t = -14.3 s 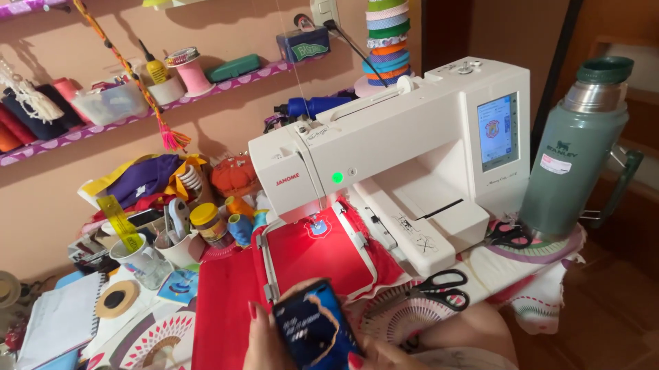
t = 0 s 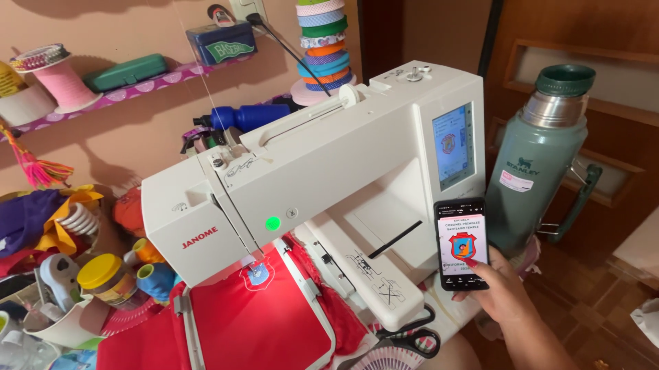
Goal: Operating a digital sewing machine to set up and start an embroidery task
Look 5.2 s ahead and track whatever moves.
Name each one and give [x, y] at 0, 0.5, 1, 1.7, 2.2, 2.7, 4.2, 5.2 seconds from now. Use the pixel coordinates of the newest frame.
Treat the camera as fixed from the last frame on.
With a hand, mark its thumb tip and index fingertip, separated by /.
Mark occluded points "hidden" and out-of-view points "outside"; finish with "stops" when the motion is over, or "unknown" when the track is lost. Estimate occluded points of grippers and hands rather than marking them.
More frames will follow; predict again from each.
black smartphone: [461, 245] [499, 248] outside outside outside outside stops
white embroidery thread strand: [206, 84] [206, 84] [206, 84] [206, 84] [206, 84] [206, 84] [206, 84] [215, 102]
right hand: [465, 263]/[458, 249] [460, 274]/[450, 257] outside [293, 336]/[252, 304] [303, 219]/[263, 166] [300, 219]/[268, 164] [301, 216]/[268, 162] [224, 127]/[241, 131]

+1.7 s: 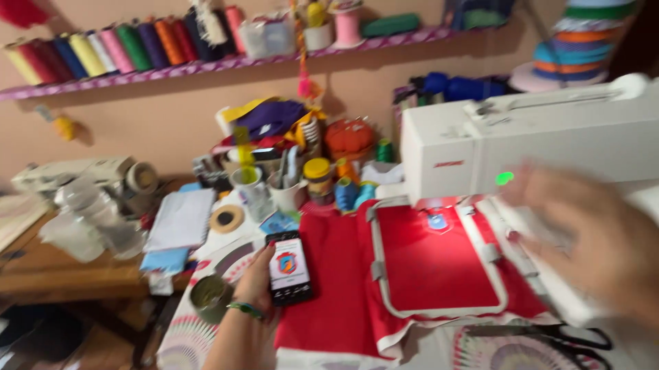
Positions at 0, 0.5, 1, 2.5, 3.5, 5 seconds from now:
white embroidery thread strand: [491, 53] [491, 53] [491, 53] [491, 53] [496, 58] [516, 67]
left hand: [277, 245]/[281, 246] [284, 245]/[257, 236] [425, 249]/[409, 225] [458, 259]/[425, 229] [477, 260]/[437, 220] [384, 82]/[375, 92]
right hand: [515, 260]/[496, 219] [540, 180]/[528, 121] [537, 179]/[531, 121] [537, 177]/[531, 119] [492, 81]/[500, 89] outside

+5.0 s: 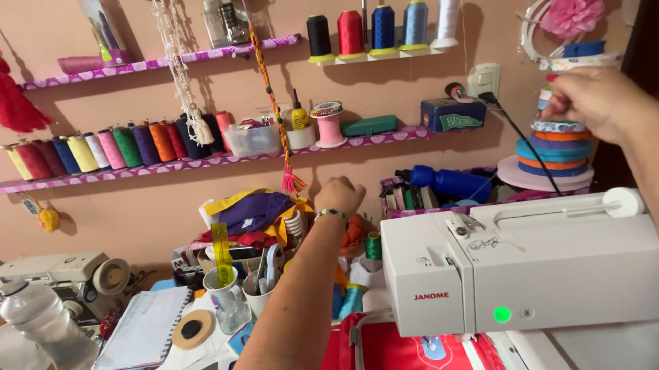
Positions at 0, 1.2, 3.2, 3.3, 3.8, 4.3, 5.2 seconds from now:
white embroidery thread strand: [494, 177] hidden hidden hidden [408, 180] [454, 213] [466, 179]
left hand: [359, 188]/[352, 196] [388, 128]/[420, 113] [311, 175]/[311, 181] [340, 175]/[337, 181] [409, 183]/[405, 184] [438, 213]/[443, 214] [431, 212]/[429, 221]
right hand: [555, 84]/[562, 92] [422, 158]/[415, 144] unknown

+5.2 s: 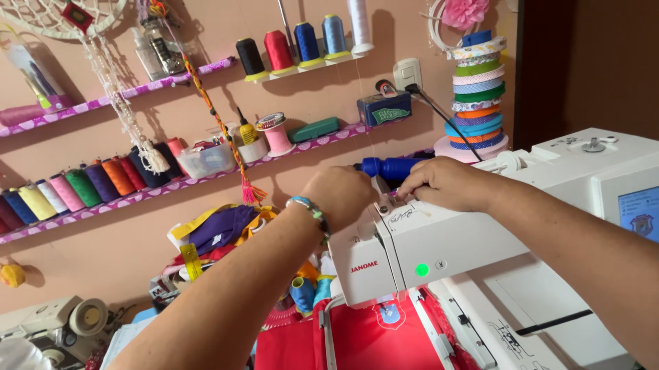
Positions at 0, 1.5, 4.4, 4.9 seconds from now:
left hand: [361, 196]/[361, 204] [360, 211]/[352, 209] unknown

